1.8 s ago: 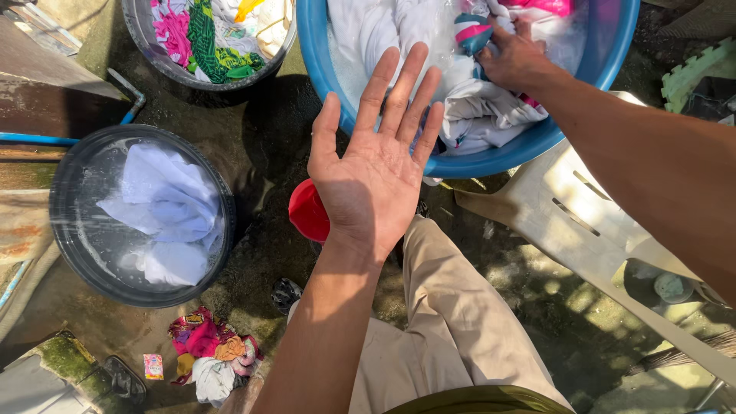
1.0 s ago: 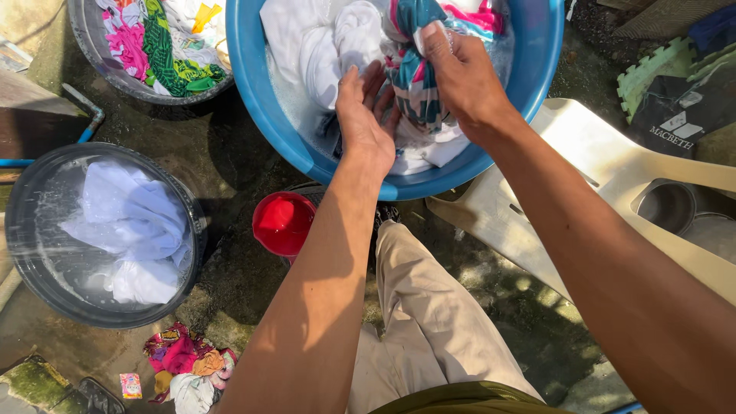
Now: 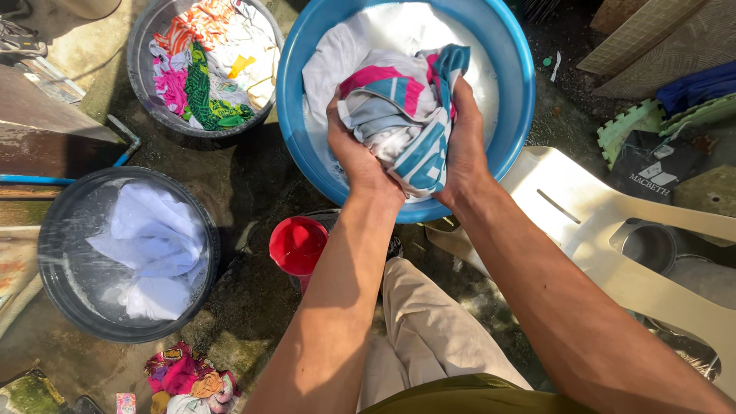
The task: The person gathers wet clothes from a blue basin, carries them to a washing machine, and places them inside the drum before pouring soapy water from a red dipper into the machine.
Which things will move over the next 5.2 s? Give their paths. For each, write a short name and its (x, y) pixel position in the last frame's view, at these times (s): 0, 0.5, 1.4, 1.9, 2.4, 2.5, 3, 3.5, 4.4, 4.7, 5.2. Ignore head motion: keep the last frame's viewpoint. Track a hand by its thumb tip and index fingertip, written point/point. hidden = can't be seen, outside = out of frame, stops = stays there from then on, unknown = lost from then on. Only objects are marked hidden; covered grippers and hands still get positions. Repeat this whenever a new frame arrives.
white, teal and pink jersey: (403, 121) (411, 101) (256, 174) outside outside outside outside outside outside outside outside
left hand: (332, 93)/(374, 69) (317, 65)/(364, 25) (141, 202)/(164, 155) outside outside outside outside outside outside outside outside
right hand: (457, 71)/(409, 68) (484, 60)/(409, 41) (303, 110)/(222, 105) (105, 404)/(54, 406) outside outside outside outside outside outside outside

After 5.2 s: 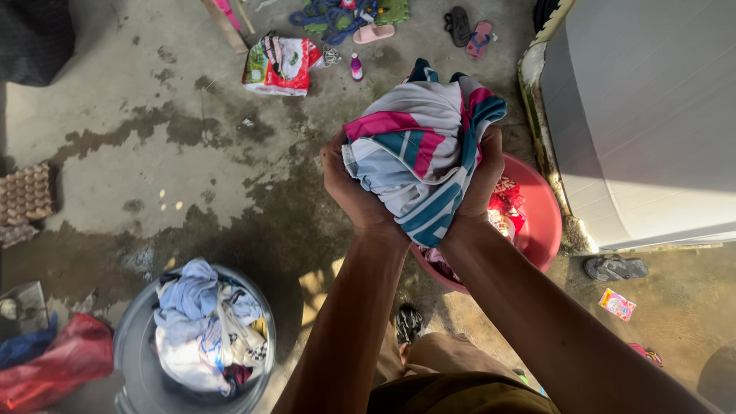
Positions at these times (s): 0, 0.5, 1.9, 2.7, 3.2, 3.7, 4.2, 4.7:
white, teal and pink jersey: (421, 149) outside outside outside outside outside outside outside
left hand: (339, 135)/(369, 118) outside outside outside outside outside outside outside
right hand: (493, 117)/(426, 102) outside outside outside outside outside outside outside

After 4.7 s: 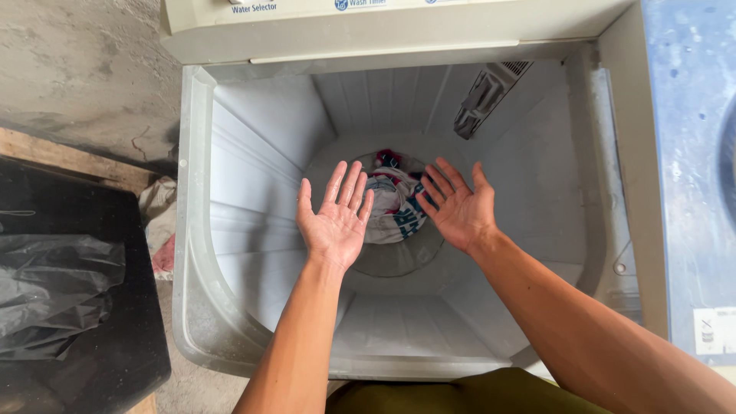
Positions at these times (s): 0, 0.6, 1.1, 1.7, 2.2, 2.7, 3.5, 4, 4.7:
left hand: (304, 181)/(345, 162) (338, 197)/(401, 169) (460, 381)/(571, 370) outside outside outside outside outside outside
right hand: (480, 164)/(437, 159) (590, 210)/(518, 165) outside outside outside outside outside unknown

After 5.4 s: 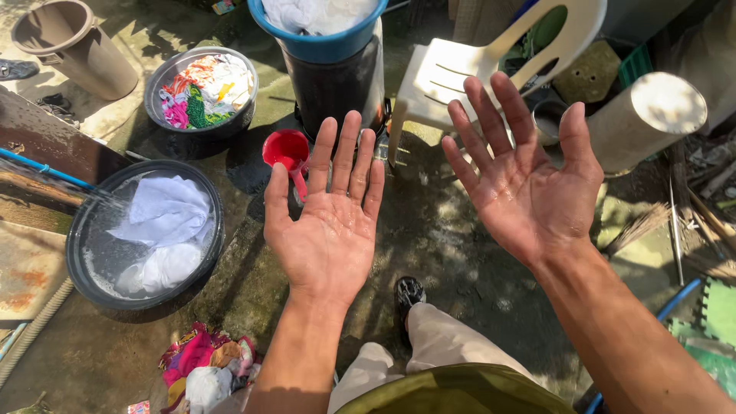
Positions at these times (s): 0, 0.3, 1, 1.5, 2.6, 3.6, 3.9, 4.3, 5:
bundle of white clothes with blue print: (316, 14) (316, 14) (316, 14) (316, 14) (324, 11) outside outside outside outside
left hand: (275, 161)/(331, 117) (264, 54)/(306, 18) outside outside (309, 14)/(297, 10) outside outside outside outside
right hand: (583, 102)/(499, 81) outside outside outside (339, 1)/(347, 4) outside outside outside outside

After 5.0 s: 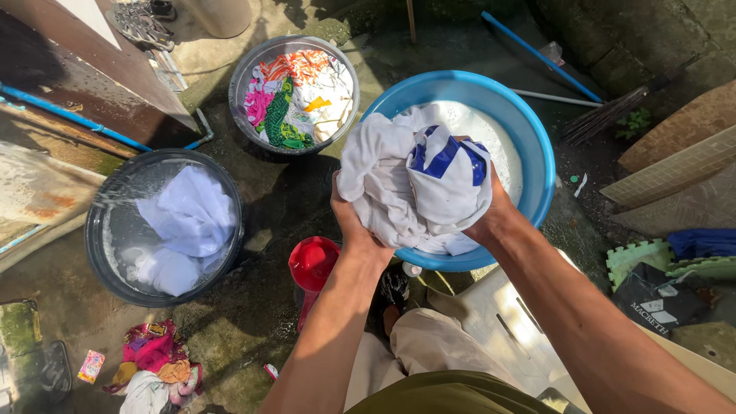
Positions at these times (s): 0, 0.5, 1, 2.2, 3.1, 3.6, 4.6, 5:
bundle of white clothes with blue print: (414, 178) (311, 243) outside outside outside outside outside outside
left hand: (344, 166)/(384, 150) (227, 257)/(253, 247) outside outside outside outside outside outside
right hand: (448, 151)/(435, 146) (299, 223)/(305, 218) outside outside outside outside outside outside

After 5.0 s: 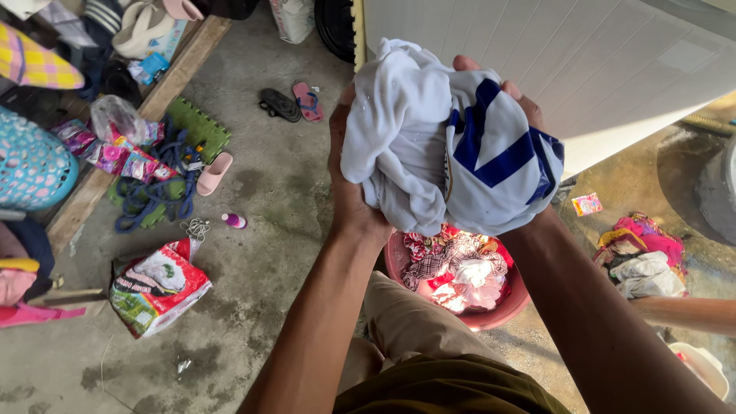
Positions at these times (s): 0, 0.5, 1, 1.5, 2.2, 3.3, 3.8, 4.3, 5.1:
bundle of white clothes with blue print: (446, 144) outside outside outside outside outside outside (457, 3) (445, 24)
left hand: (363, 119)/(387, 85) outside outside outside outside outside outside outside outside/(433, 10)
right hand: (498, 76)/(454, 58) outside outside outside outside outside outside outside/(466, 2) (464, 8)/(464, 26)

